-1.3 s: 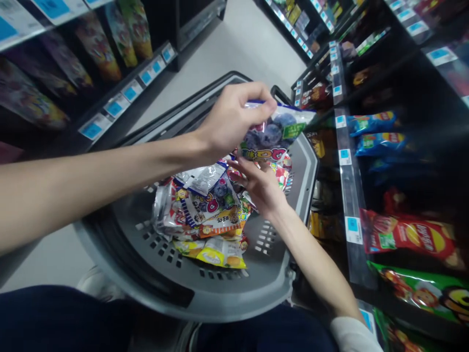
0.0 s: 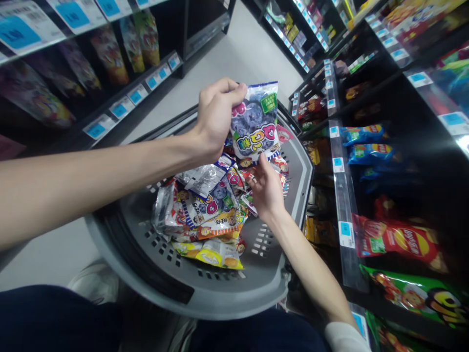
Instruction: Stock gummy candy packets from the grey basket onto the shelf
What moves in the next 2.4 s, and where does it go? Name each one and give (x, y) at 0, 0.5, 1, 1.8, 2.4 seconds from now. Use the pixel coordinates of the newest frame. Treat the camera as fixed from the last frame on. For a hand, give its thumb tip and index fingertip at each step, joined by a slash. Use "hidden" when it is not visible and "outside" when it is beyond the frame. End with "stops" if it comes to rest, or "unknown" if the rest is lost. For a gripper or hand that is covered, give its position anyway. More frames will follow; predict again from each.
blueberry gummy packet: (255, 123) (256, 127) (272, 127) (271, 159) (276, 170)
left hand: (247, 88)/(238, 103) (246, 92)/(240, 105) (256, 120)/(249, 117) (285, 154)/(279, 154) (260, 191)/(255, 194)
right hand: (258, 152)/(254, 161) (263, 153)/(264, 161) (284, 156)/(285, 156) (279, 155)/(285, 157) (296, 153)/(274, 145)

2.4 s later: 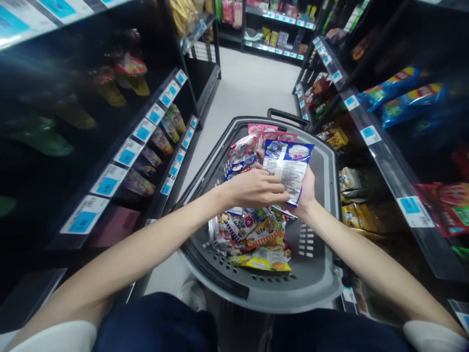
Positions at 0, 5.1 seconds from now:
blueberry gummy packet: (287, 172) (345, 211)
left hand: (279, 195)/(277, 199) (329, 236)/(321, 257)
right hand: (296, 152)/(277, 152) (384, 200)/(372, 211)

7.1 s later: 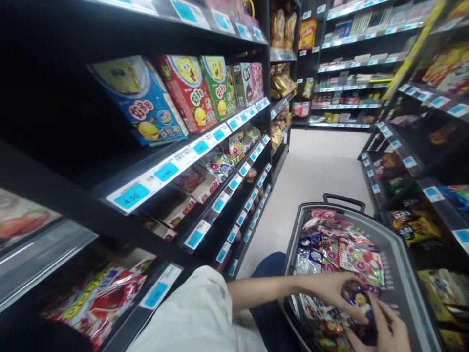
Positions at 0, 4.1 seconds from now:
blueberry gummy packet: (362, 303) (223, 165)
left hand: (366, 332)/(368, 288) (299, 200)/(298, 199)
right hand: (350, 316)/(365, 290) (292, 347)/(300, 322)

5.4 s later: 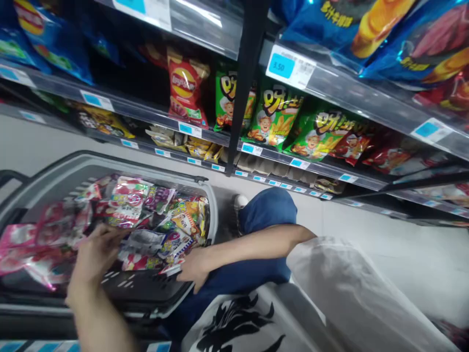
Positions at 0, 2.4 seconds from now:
blueberry gummy packet: (144, 242) (175, 202)
left hand: (122, 237)/(131, 236) (173, 217)/(170, 203)
right hand: (193, 294)/(189, 283) (174, 200)/(186, 183)

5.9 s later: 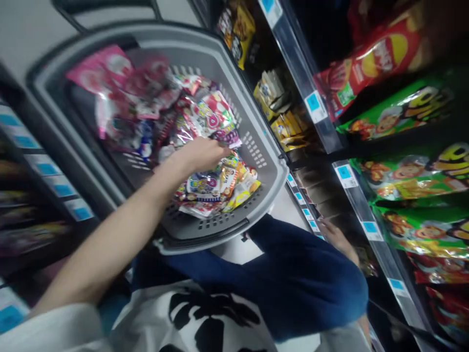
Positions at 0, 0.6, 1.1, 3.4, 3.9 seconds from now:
blueberry gummy packet: (203, 183) (203, 183) (203, 183) (227, 169) (172, 183)
left hand: (218, 155)/(224, 154) (219, 165)/(216, 163) (224, 163)/(218, 165) (235, 170)/(225, 163) (169, 212)/(196, 173)

